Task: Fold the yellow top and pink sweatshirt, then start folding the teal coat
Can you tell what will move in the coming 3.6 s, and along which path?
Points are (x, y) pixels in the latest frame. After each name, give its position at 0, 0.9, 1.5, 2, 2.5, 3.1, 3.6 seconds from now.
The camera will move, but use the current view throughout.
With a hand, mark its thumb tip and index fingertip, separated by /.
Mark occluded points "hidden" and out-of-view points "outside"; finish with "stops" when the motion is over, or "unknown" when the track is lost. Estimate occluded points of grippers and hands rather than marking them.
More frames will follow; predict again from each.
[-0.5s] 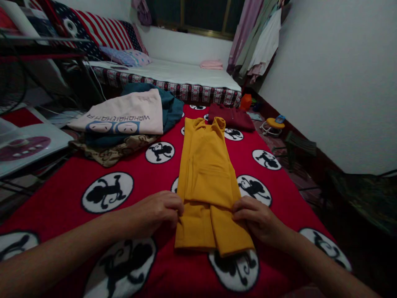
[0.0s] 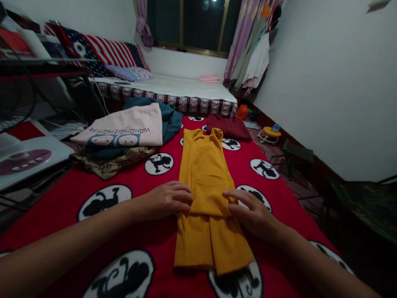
yellow top: (207, 192) (214, 170) (208, 165) (203, 169) (202, 164) stops
left hand: (184, 209)/(192, 212) (197, 163)/(193, 168) (201, 161)/(202, 151) (201, 147)/(202, 140) (194, 155)/(193, 148) (184, 168)/(178, 162) (184, 175)/(179, 165)

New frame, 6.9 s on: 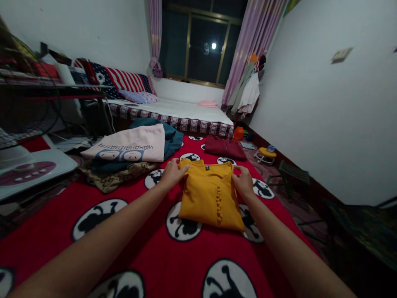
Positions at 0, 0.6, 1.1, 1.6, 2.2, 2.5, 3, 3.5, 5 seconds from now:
yellow top: (210, 193) (207, 192) (207, 193) (208, 195) (211, 187) (211, 189) (212, 190) (212, 190) (241, 132)
left hand: (188, 166)/(181, 162) (194, 160)/(194, 157) (191, 163)/(191, 158) (200, 184)/(195, 170) (212, 204)/(210, 187) (208, 186)/(205, 175) (189, 189)/(184, 184) (200, 202)/(198, 186) (200, 186)/(205, 185)
right hand: (235, 174)/(233, 168) (217, 162)/(214, 160) (207, 166)/(202, 163) (207, 173)/(201, 170) (219, 193)/(218, 178) (221, 185)/(219, 178) (234, 192)/(236, 188) (227, 185)/(231, 181) (243, 126)/(242, 132)

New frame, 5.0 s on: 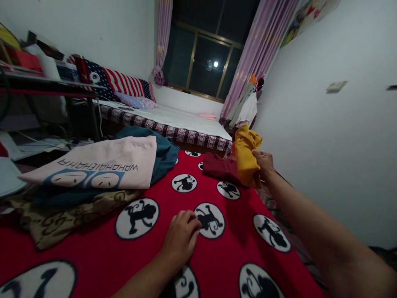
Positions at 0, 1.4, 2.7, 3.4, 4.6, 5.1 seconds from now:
yellow top: (247, 155) (224, 165) (232, 184) stops
pink sweatshirt: (102, 163) (102, 163) (102, 163) hidden (120, 247) (176, 242)
left hand: (196, 230)/(201, 229) (196, 230)/(202, 228) (193, 240)/(198, 236) unknown
right hand: (251, 150)/(249, 155) (217, 167)/(218, 162) (201, 221)/(197, 215) (201, 220)/(198, 218) (145, 272)/(144, 258) unknown

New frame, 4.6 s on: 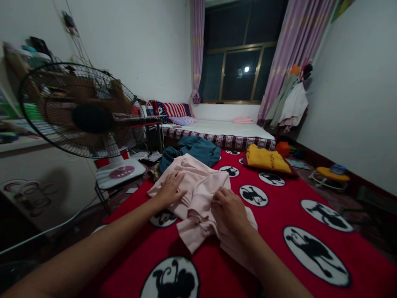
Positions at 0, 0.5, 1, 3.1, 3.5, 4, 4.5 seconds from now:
pink sweatshirt: (198, 195) (230, 199) (226, 199) (227, 175) (226, 184) (226, 183) (219, 205)
left hand: (186, 188)/(188, 174) (188, 182)/(186, 184) (223, 160)/(218, 165) (187, 143)/(186, 139) (233, 218)/(239, 218) (243, 205)/(247, 207) (182, 193)/(179, 194)

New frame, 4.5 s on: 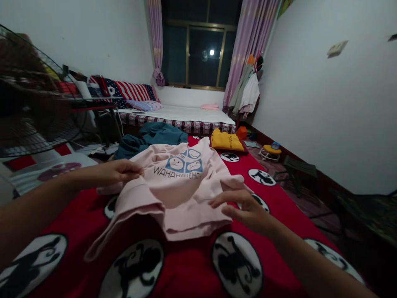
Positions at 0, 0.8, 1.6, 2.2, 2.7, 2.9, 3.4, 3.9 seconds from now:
pink sweatshirt: (180, 184) (174, 178) (194, 202) (191, 205) (195, 204) (193, 201) (195, 203) (195, 204)
left hand: (141, 179)/(138, 182) (192, 210)/(204, 203) (196, 183)/(197, 174) (195, 183)/(195, 171) (196, 187)/(198, 177) (189, 173)/(193, 173) (175, 159)/(175, 158) (168, 160)/(164, 157)
right hand: (222, 202)/(216, 202) (205, 185)/(206, 183) (247, 177)/(246, 178) (230, 179)/(227, 178) (242, 162)/(240, 162) (234, 164)/(235, 161) (229, 161)/(232, 157) (216, 165)/(218, 164)

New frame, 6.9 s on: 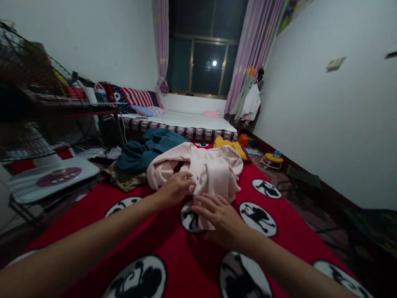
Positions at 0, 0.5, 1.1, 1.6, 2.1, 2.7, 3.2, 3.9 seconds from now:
pink sweatshirt: (202, 172) (202, 176) (205, 179) (206, 179) (207, 200) (205, 199) (207, 201) (203, 199)
left hand: (187, 190)/(195, 187) (187, 188)/(191, 191) (173, 159)/(177, 157) (185, 199)/(195, 197) (175, 212)/(178, 217) (198, 173)/(201, 169) (201, 183)/(206, 178) (204, 189)/(208, 185)
right hand: (204, 232)/(192, 211) (237, 200)/(241, 205) (241, 203)/(228, 193) (251, 190)/(243, 188) (265, 237)/(252, 236) (228, 173)/(222, 170) (240, 163)/(240, 162) (228, 162)/(230, 159)

